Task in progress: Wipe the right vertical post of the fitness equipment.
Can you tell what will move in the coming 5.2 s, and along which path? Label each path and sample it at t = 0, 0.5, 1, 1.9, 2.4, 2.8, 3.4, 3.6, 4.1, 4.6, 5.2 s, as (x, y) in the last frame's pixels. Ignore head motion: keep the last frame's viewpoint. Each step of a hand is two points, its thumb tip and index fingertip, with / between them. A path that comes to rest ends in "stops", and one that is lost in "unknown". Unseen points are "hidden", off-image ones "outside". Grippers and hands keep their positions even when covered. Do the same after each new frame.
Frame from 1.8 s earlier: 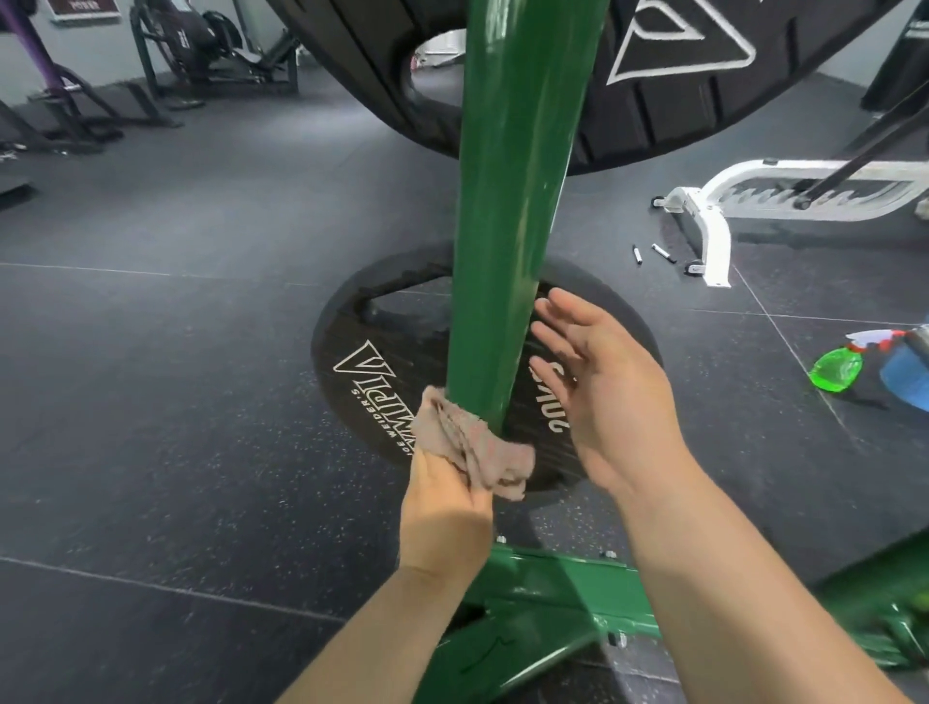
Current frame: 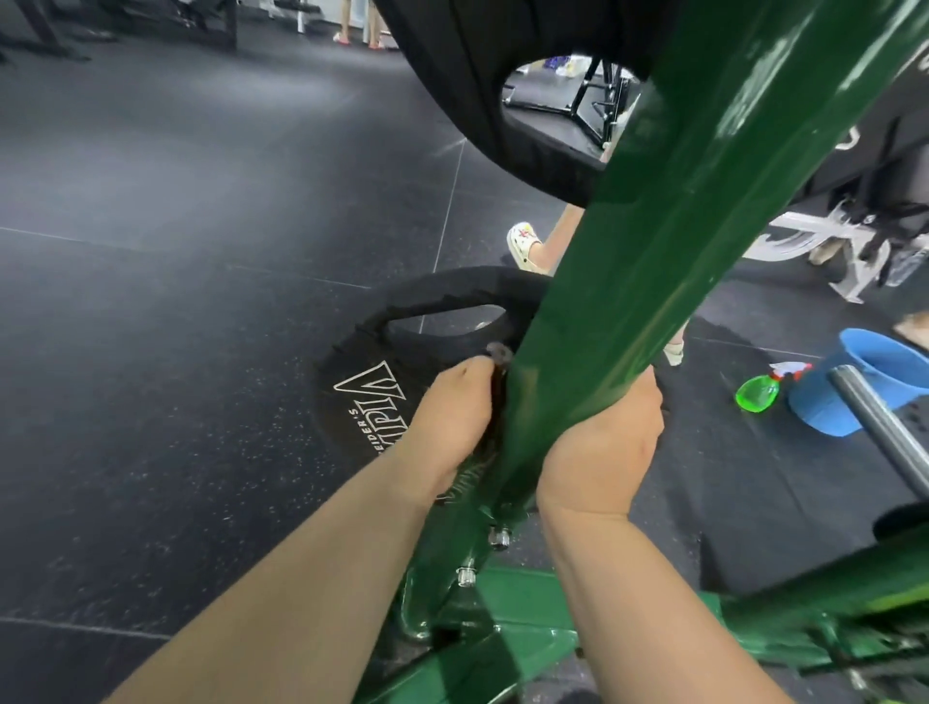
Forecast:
grey-pink cleaning cloth: hidden (530, 313) (536, 276) (483, 430) (537, 555) (524, 507) (522, 503) (529, 487) (485, 526) (482, 551) (487, 541)

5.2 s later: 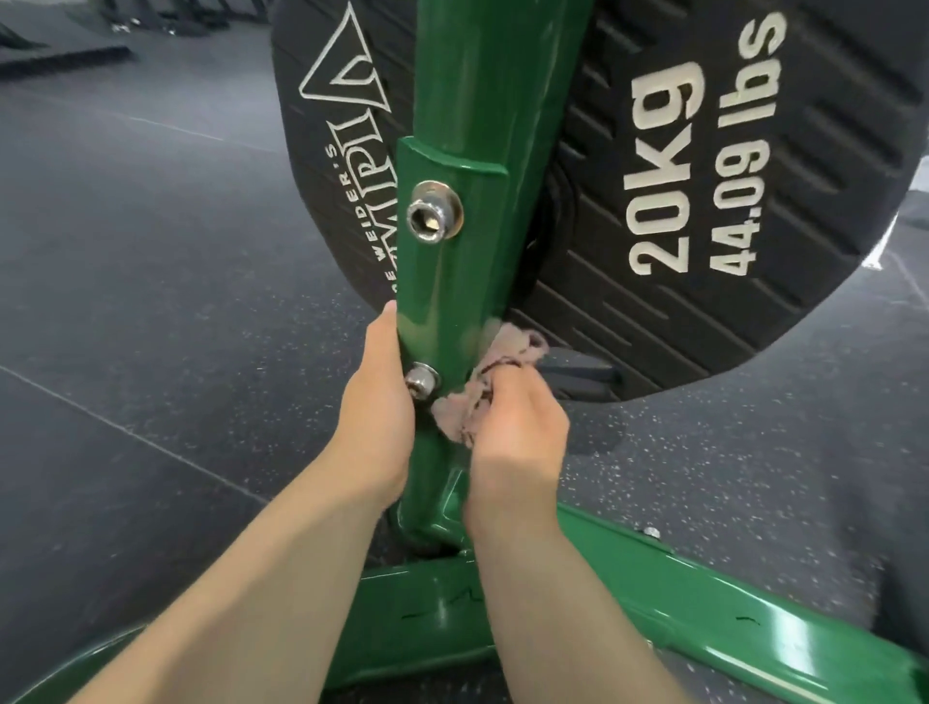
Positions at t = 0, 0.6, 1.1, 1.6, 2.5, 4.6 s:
grey-pink cleaning cloth: (486, 377) (482, 431) (459, 465) (483, 376) (545, 259) (388, 318)
left hand: (409, 304)/(466, 331) (405, 313)/(451, 345) (405, 322)/(449, 347) (412, 329)/(454, 345) (352, 287)/(409, 299) (389, 322)/(407, 294)
right hand: (482, 372)/(467, 365) (481, 442)/(459, 425) (469, 460)/(445, 463) (491, 335)/(461, 339) (579, 249)/(561, 229) (528, 266)/(521, 232)

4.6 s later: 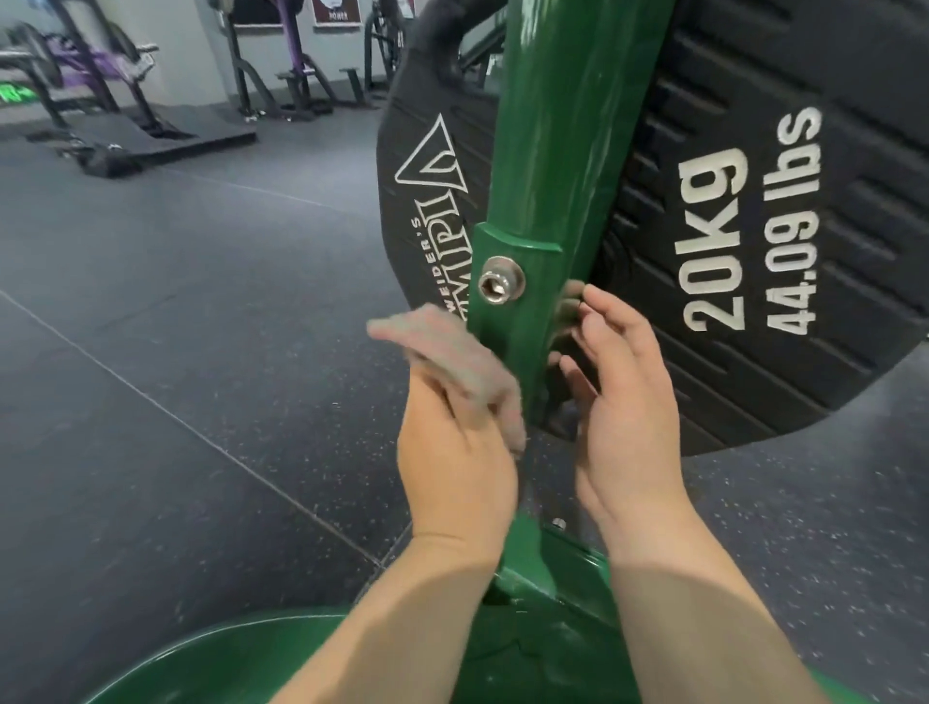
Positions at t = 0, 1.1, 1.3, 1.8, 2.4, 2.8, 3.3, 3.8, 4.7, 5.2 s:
grey-pink cleaning cloth: (457, 363) (591, 75) (548, 203) (440, 333) (445, 459) (496, 450) (476, 459) (474, 534) (469, 403) (470, 471)
left hand: (458, 367)/(474, 344) (562, 190)/(531, 17) (520, 236)/(521, 137) (410, 351)/(437, 273) (429, 475)/(414, 413) (515, 471)/(450, 425) (497, 477)/(441, 429) (480, 557)/(464, 518) (490, 376)/(505, 373) (471, 452)/(475, 467)
right hand: (583, 321)/(577, 291) (565, 345)/(569, 318) (580, 338)/(567, 307) (588, 334)/(577, 313) (585, 341)/(572, 325) (576, 353)/(566, 338) (543, 404)/(534, 383) (545, 406)/(536, 387) (520, 396)/(487, 421) (533, 404)/(489, 425)

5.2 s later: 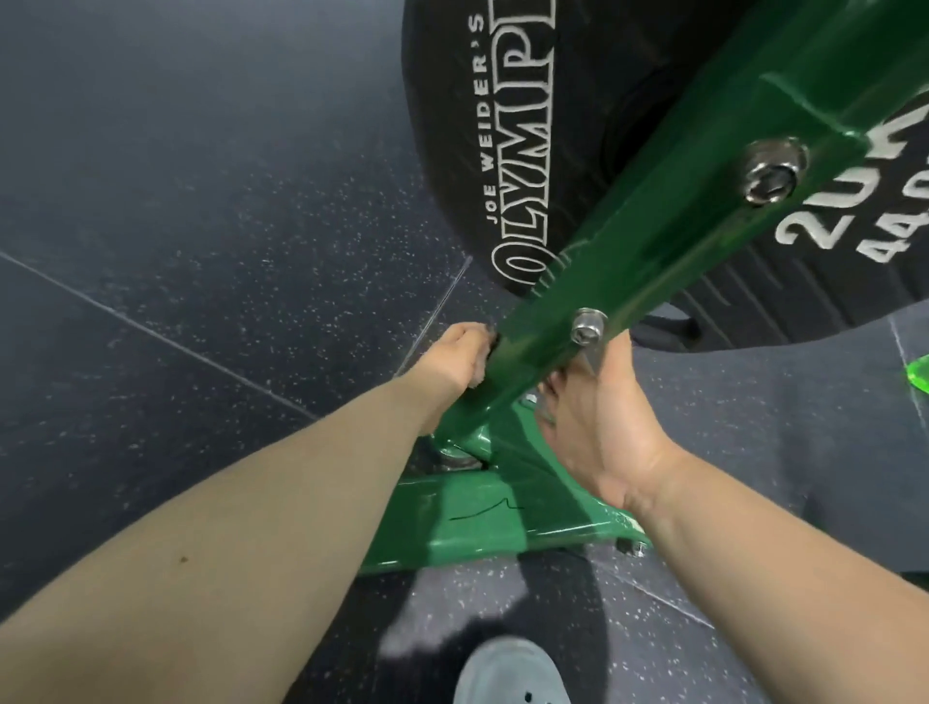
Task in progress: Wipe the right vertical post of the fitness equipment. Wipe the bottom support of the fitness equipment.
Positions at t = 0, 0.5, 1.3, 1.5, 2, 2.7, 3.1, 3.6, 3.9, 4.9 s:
grey-pink cleaning cloth: (480, 359) (446, 404) (476, 374) (593, 244) (749, 25) (464, 452) (556, 505) (547, 438) (505, 416) (539, 400)
left hand: (480, 338)/(488, 356) (445, 388)/(467, 399) (482, 329)/(503, 338) (640, 131)/(662, 161) outside (467, 420)/(460, 417) (492, 474)/(507, 454) (496, 448)/(456, 422) (465, 440)/(459, 454) (504, 465)/(527, 414)
right hand: (602, 304)/(519, 316) (584, 314)/(510, 310) (577, 319)/(507, 319) (647, 257)/(576, 263) (819, 103)/(693, 124) (535, 434)/(522, 422) (542, 502)/(542, 470) (556, 448)/(560, 404) (520, 446)/(522, 390) (554, 420)/(543, 387)

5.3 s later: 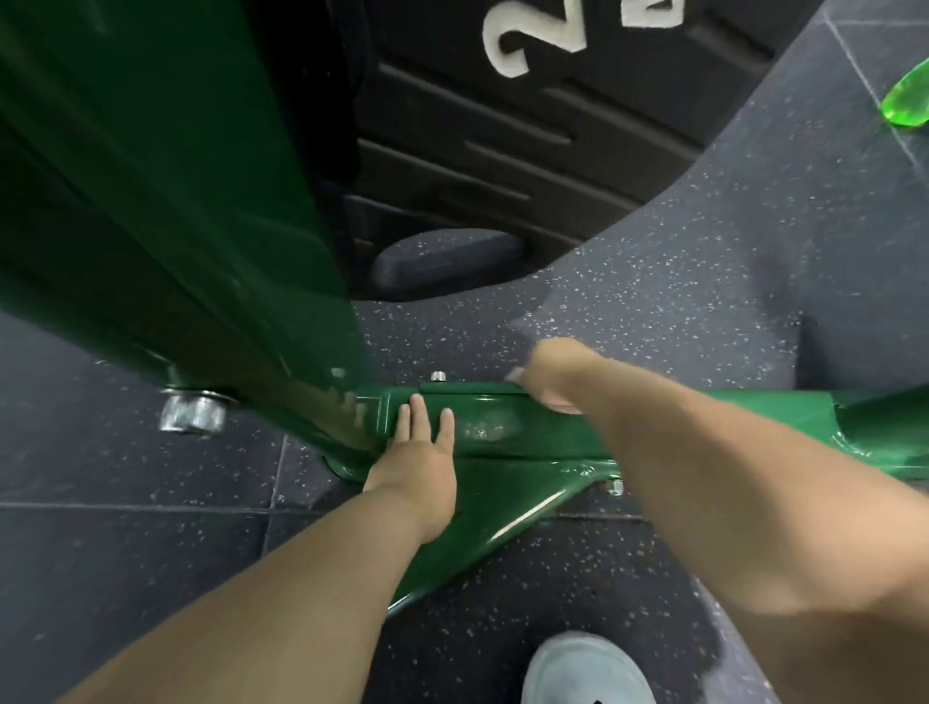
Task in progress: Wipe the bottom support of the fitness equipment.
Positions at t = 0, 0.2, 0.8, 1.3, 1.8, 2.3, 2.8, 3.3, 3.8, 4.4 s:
grey-pink cleaning cloth: (518, 377) (437, 375) (543, 373) (706, 413) (742, 403) (807, 400) (678, 450) (736, 484) (835, 465) (755, 434)
left hand: (407, 479)/(443, 393) (410, 476)/(443, 393) (406, 476)/(449, 394) (471, 446)/(494, 388) (565, 437)/(555, 382) (624, 443)/(607, 367) (614, 406)/(614, 370) (612, 403)/(622, 365) (664, 401)/(679, 375) (641, 397)/(622, 372)
right hand: (543, 373)/(514, 358) (445, 389)/(430, 375) (573, 401)/(540, 358) (703, 481)/(697, 390) (717, 438)/(711, 383) (774, 449)/(791, 374) (667, 482)/(672, 445) (747, 492)/(733, 477) (833, 455)/(845, 452) (752, 450)/(742, 422)

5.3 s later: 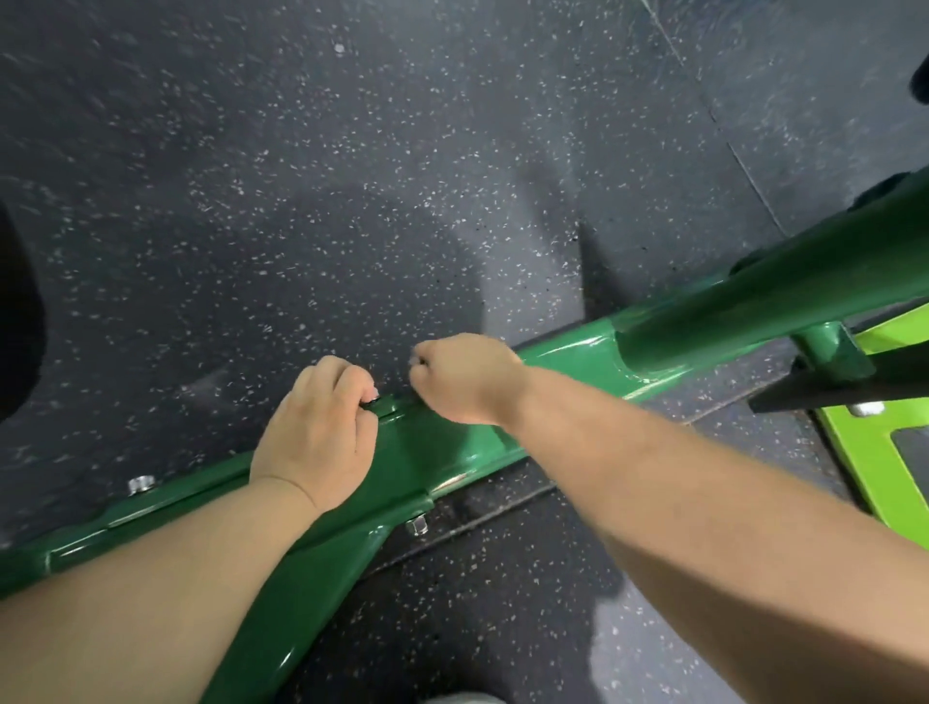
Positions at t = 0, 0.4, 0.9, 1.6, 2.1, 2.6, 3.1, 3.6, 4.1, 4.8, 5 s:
grey-pink cleaning cloth: (417, 359) (443, 360) (452, 370) (467, 385) (475, 425) (330, 650) outside (298, 562) (294, 535) (393, 516) (294, 649)
left hand: (352, 408)/(360, 406) (346, 386)/(349, 404) (347, 388)/(351, 405) (334, 467)/(322, 413) (319, 497)/(312, 428) outside outside (362, 605)/(344, 552) (350, 573)/(344, 548) (373, 585)/(395, 523) outside/(245, 694)
right hand: (428, 354)/(425, 380) (452, 351)/(452, 365) (572, 323)/(567, 314) (445, 453)/(421, 392) (446, 482)/(427, 413) (363, 618)/(323, 613) outside/(369, 681) (397, 464)/(353, 422) (376, 436)/(345, 393) (386, 442)/(350, 396) (386, 442)/(350, 397)

